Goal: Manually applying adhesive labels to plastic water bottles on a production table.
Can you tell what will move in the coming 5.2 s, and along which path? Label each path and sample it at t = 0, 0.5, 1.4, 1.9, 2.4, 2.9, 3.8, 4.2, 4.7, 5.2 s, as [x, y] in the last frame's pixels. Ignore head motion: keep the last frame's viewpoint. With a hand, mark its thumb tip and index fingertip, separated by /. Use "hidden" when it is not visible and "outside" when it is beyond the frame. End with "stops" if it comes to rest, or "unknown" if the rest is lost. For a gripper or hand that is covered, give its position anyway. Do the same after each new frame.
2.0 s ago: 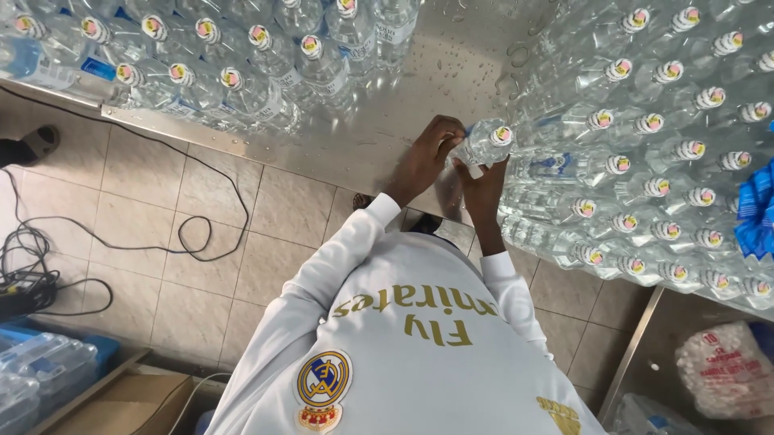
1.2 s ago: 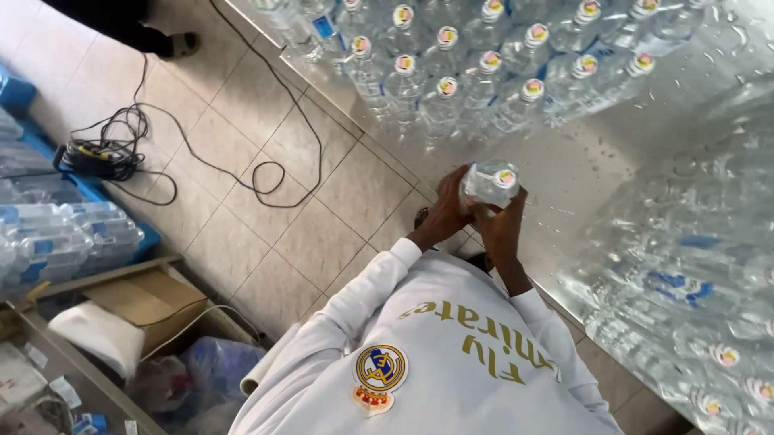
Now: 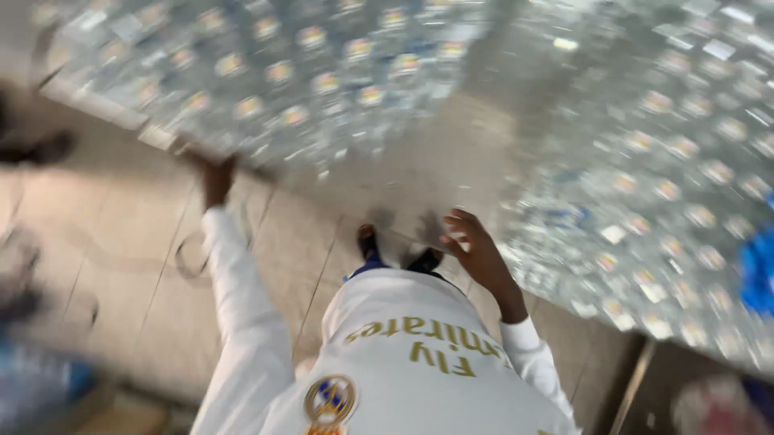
clear plastic water bottle: hidden [636, 164] [501, 210] stops
blue and white label: hidden hidden hidden hidden [613, 324] [553, 291] [575, 275] [574, 285] [597, 290] [549, 278]
left hand: [235, 156]/[183, 148] [365, 227]/[352, 213] [513, 235]/[491, 182] [475, 224]/[478, 194] [440, 198]/[441, 180] [436, 230]/[444, 217] [541, 282]/[552, 268] [546, 292]/[565, 278] [571, 296]/[589, 283] [525, 271]/[531, 263]
right hand: [444, 237]/[446, 217] [628, 148]/[647, 150] [644, 192]/[654, 182] [757, 234]/[763, 229] [683, 355]/[654, 339] [586, 304]/[602, 304] [589, 279]/[609, 278] [612, 284]/[604, 283] [628, 280]/[624, 284] [585, 267]/[588, 260]

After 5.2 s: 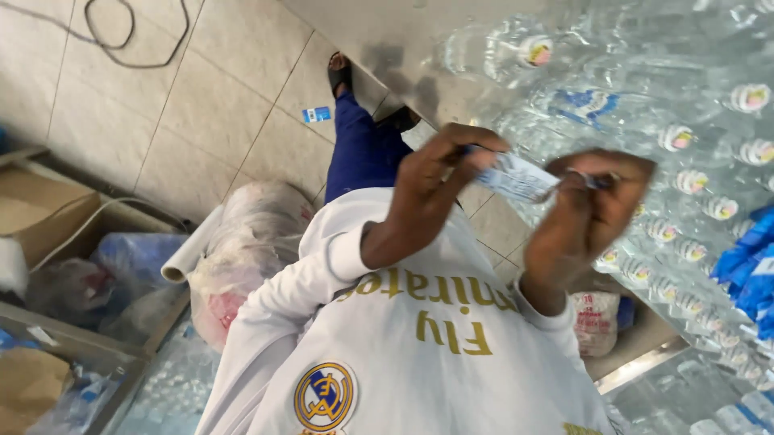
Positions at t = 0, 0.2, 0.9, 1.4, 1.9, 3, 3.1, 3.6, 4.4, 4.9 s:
blue and white label: [518, 178] [491, 170] [432, 125] [421, 62] [461, 79] [497, 125] [496, 128] [517, 121] [479, 94] [584, 30]
left hand: [487, 158]/[502, 147] [453, 117]/[475, 142] [444, 56]/[407, 106] outside/[437, 47] [473, 66]/[471, 46] [520, 101]/[524, 68] [519, 95]/[526, 71] [492, 148]/[544, 56] [475, 45]/[505, 11] [567, 67]/outside
right hand: [576, 177]/[588, 168] [527, 156]/[524, 154] [493, 81]/[485, 121] [433, 86]/[484, 78] [481, 82]/[510, 75] [522, 117]/[530, 123] [524, 124]/[531, 128] [548, 124]/[556, 120] [453, 154]/[466, 150] [520, 99]/[533, 93]

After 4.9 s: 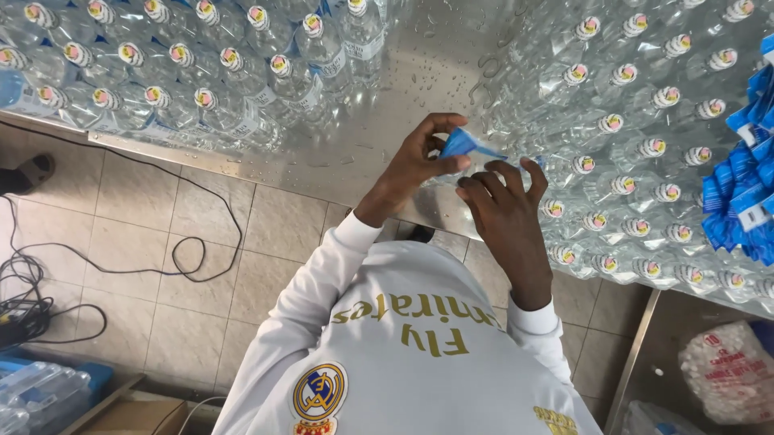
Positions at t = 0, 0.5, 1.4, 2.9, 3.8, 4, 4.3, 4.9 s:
clear plastic water bottle: [462, 157] [452, 162] [451, 161] [445, 163] stops
blue and white label: [469, 146] [449, 168] [453, 147] [442, 172] [440, 172] [430, 169] [425, 161] [426, 161]
left hand: [470, 166]/[465, 123] [448, 140]/[455, 132] [440, 151]/[459, 135] [424, 156]/[436, 135] [419, 153]/[429, 137] [416, 153]/[430, 142] [413, 164]/[425, 143] [418, 159]/[420, 154]
right hand: [457, 191]/[463, 185] [442, 196]/[446, 179] [466, 162]/[466, 147] [462, 181]/[470, 152] [458, 184]/[479, 154] [430, 193]/[475, 155] [427, 190]/[480, 146] [422, 187]/[482, 148]

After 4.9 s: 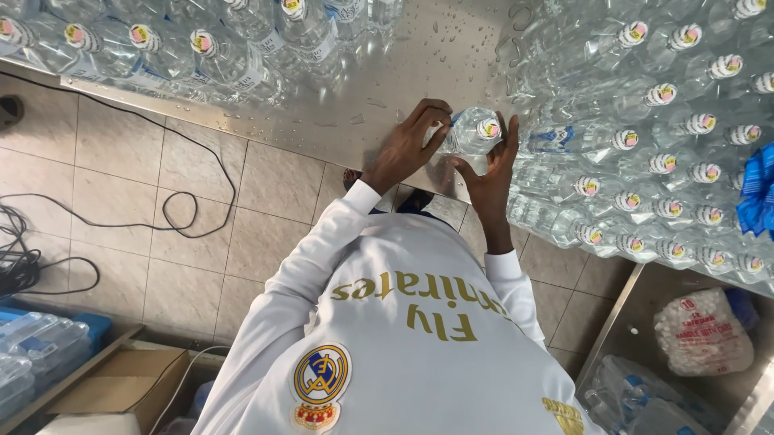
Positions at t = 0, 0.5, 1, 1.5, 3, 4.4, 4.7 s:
clear plastic water bottle: [473, 132] [424, 127] [349, 5] hidden hidden hidden hidden
blue and white label: [455, 128] [409, 130] hidden hidden hidden hidden hidden
clear plastic water bottle: hidden hidden hidden [573, 55] [478, 151] stops
blue and white label: hidden hidden hidden hidden outside [490, 183] [491, 192]
left hand: [448, 126]/[450, 121] [389, 126]/[390, 119] [290, 131]/[288, 110] [334, 142]/[342, 132] [438, 152]/[425, 118] [483, 109]/[469, 170] [506, 130]/[509, 163]
right hand: [448, 157]/[519, 116] [409, 153]/[429, 123] [365, 82]/[378, 40] [606, 26]/[635, 23] outside [484, 174]/[498, 158] [497, 180]/[511, 170]

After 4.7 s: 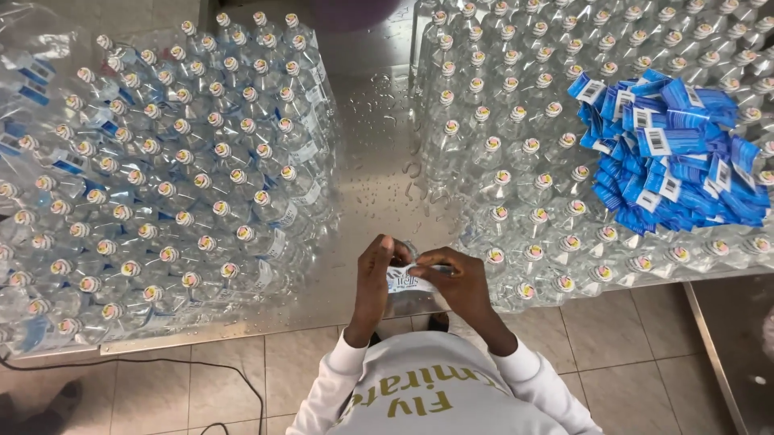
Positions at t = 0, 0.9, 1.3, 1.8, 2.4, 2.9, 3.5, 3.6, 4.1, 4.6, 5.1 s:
blue and white label: [409, 282] [421, 272] [436, 292] [423, 360] [407, 322] [400, 304] [408, 294] [411, 295] [413, 290] [423, 312] [427, 313]
left hand: [388, 237]/[409, 256] [419, 258]/[411, 245] [407, 274]/[419, 273] [418, 349]/[426, 339] [401, 327]/[395, 303] [397, 286]/[391, 283] [401, 284]/[405, 275] [404, 284]/[407, 276] [389, 287]/[406, 272] [407, 290]/[407, 304] [416, 300]/[418, 297]
right hand: [412, 272]/[419, 260] [430, 258]/[430, 251] [435, 267]/[434, 268] [424, 318]/[423, 317] [418, 312]/[416, 295] [402, 301]/[407, 285] [418, 291]/[418, 284] [419, 292]/[420, 285] [430, 283]/[431, 274] [443, 289]/[432, 274] [444, 287]/[438, 272]

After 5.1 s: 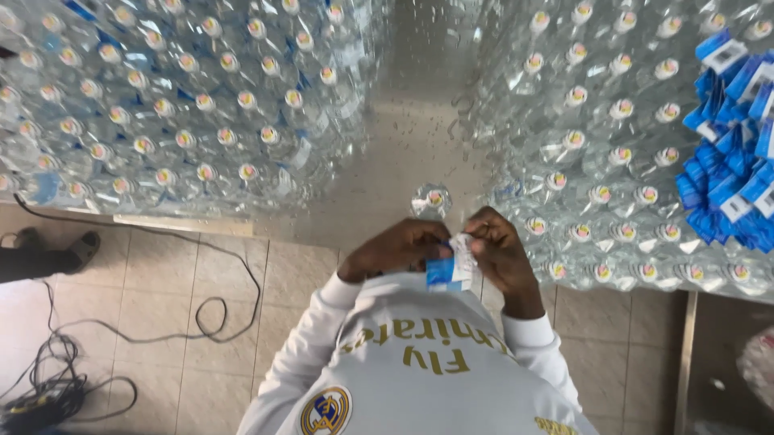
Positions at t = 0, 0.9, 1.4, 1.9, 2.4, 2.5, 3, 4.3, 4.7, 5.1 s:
blue and white label: [450, 266] [431, 194] [429, 190] [431, 209] stops
left hand: [444, 251]/[446, 247] [436, 196]/[433, 193] [418, 201]/[423, 164] [415, 195]/[423, 169] [414, 192]/[422, 174] [413, 193]/[422, 174] [407, 198]/[414, 176] [408, 207]/[414, 181] stops
right hand: [475, 244]/[472, 226] [434, 229]/[434, 221] [450, 196]/[445, 182] [454, 206]/[444, 179] [454, 203]/[452, 176] [454, 204]/[452, 175] [450, 208]/[455, 182] [441, 213]/[452, 184] [429, 222]/[453, 184] [429, 219]/[457, 181]

